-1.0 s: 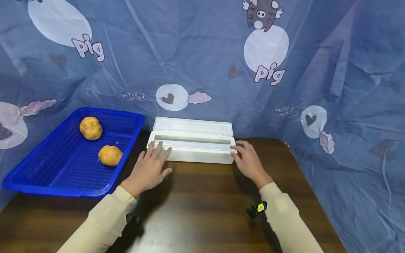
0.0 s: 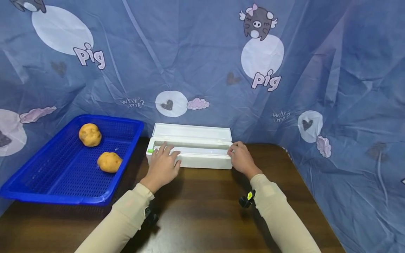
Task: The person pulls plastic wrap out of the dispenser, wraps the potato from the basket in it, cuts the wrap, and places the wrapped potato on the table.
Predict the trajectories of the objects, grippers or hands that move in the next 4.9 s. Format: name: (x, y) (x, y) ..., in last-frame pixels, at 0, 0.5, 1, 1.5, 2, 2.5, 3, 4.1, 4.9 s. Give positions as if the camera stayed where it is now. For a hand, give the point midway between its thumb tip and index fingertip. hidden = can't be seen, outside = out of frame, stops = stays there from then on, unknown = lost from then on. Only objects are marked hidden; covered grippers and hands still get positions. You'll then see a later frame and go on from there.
clear plastic wrap: (196, 151) (212, 151) (204, 152) (199, 151) (195, 149) (195, 149) (193, 149) stops
left hand: (179, 155) (207, 151) (194, 150) (174, 148) (162, 145) (157, 144) (156, 144) (155, 144) (153, 141)
right hand: (225, 152) (226, 151) (226, 150) (227, 149) (226, 147) (226, 145) (224, 144) (223, 147) (224, 142)

